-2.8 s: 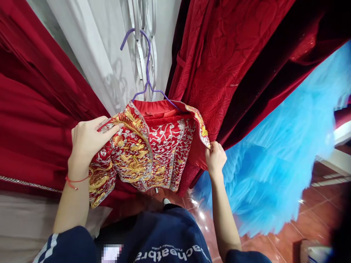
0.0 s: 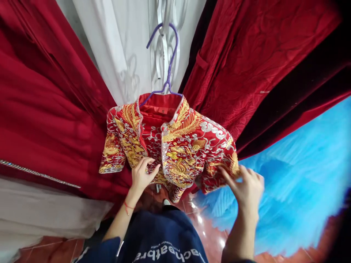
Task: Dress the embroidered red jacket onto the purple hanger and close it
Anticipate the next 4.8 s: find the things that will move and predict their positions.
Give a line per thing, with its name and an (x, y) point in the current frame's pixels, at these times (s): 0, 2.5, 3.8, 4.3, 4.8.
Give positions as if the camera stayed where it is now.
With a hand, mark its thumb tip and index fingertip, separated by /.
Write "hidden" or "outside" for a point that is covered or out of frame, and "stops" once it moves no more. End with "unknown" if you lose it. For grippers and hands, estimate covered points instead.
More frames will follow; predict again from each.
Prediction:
embroidered red jacket: (167, 146) (171, 135) stops
left hand: (157, 165)/(154, 162) (163, 189)/(161, 190) unknown
right hand: (223, 169)/(233, 173) (166, 190)/(167, 190) (163, 193)/(164, 194) stops

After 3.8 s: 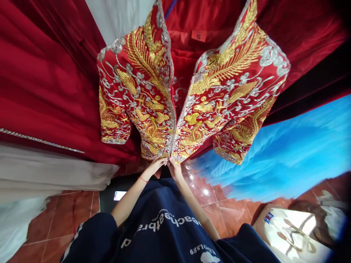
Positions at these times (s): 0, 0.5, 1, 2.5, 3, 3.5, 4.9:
embroidered red jacket: (181, 99) (181, 95) (181, 97) (179, 105) (177, 104) (180, 101) (192, 103)
right hand: (170, 158)/(171, 160) (169, 159)/(170, 161) (169, 160)/(170, 161) (176, 130)/(176, 133) (184, 95)/(181, 103) (188, 78)/(188, 95) (247, 62)/(240, 68)

